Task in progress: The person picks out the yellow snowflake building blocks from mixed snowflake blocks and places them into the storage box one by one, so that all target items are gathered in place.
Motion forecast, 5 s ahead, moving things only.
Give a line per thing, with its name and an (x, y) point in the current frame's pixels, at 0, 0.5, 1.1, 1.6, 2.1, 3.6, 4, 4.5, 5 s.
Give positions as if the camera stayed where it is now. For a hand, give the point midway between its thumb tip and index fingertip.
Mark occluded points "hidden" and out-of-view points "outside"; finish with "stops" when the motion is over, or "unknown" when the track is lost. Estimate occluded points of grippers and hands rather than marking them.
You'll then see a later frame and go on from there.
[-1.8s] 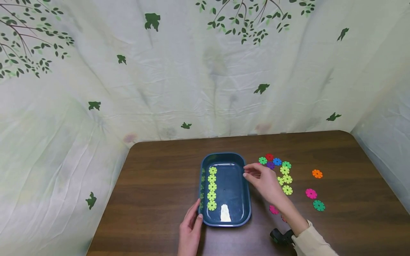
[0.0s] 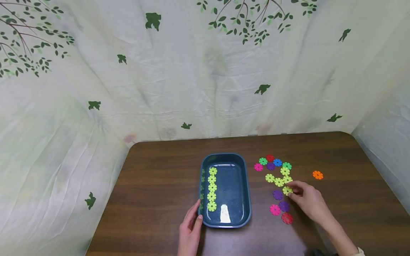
yellow snowflake block: (287, 191) (287, 191) (287, 190) (288, 190) (288, 189) (274, 184) (265, 182) (256, 181) (246, 181)
right hand: (281, 190) (281, 191) (281, 190) (280, 190) (280, 189) (269, 182) (261, 180) (251, 178) (240, 179)

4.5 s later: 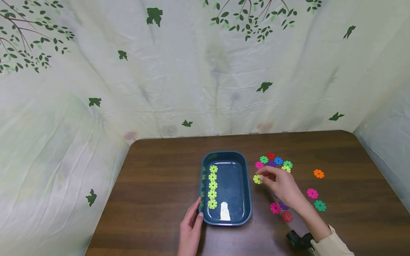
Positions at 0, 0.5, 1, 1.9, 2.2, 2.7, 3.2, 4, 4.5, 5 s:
yellow snowflake block: (258, 179) (247, 179) (239, 184) (227, 189) (225, 192) (221, 195) (223, 199) (223, 203) stops
right hand: (252, 177) (241, 177) (231, 183) (219, 186) (218, 188) (213, 192) (214, 196) (214, 194) (213, 190) (215, 187)

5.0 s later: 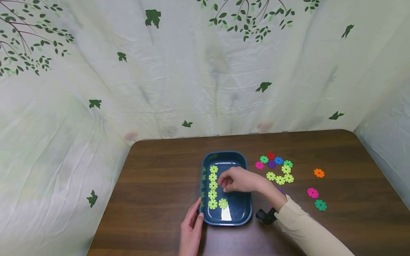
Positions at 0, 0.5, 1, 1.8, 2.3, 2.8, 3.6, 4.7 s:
right hand: (215, 188) (226, 186) (243, 180) (273, 181) (282, 178) (282, 177) (279, 179) (278, 182)

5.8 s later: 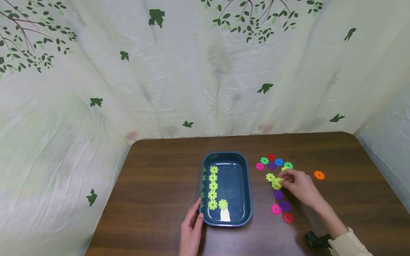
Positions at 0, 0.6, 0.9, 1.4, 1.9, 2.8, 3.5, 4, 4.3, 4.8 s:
yellow snowflake block: (277, 181) (273, 181) (270, 180) (265, 176) (256, 173) (238, 177) (230, 179) (226, 184) (222, 185) (220, 189)
right hand: (273, 180) (268, 180) (265, 179) (260, 175) (251, 171) (232, 176) (223, 178) (218, 181) (214, 183) (212, 187)

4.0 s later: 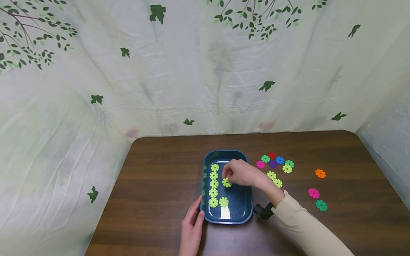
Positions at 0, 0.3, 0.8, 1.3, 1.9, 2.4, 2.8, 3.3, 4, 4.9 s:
yellow snowflake block: (227, 182) (223, 183) (221, 187) (222, 189) stops
right hand: (219, 180) (215, 181) (213, 185) (214, 187) (214, 188) (214, 188) (215, 186) (212, 181) (219, 186) (244, 179)

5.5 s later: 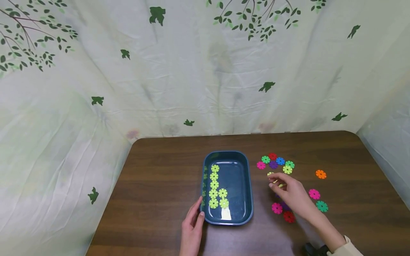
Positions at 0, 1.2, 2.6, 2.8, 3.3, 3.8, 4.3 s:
yellow snowflake block: (278, 183) (277, 183) (271, 180) (268, 178) (257, 174) (245, 176) (237, 178)
right hand: (263, 181) (270, 185) (266, 178) (262, 176) (251, 172) (240, 174) (231, 176)

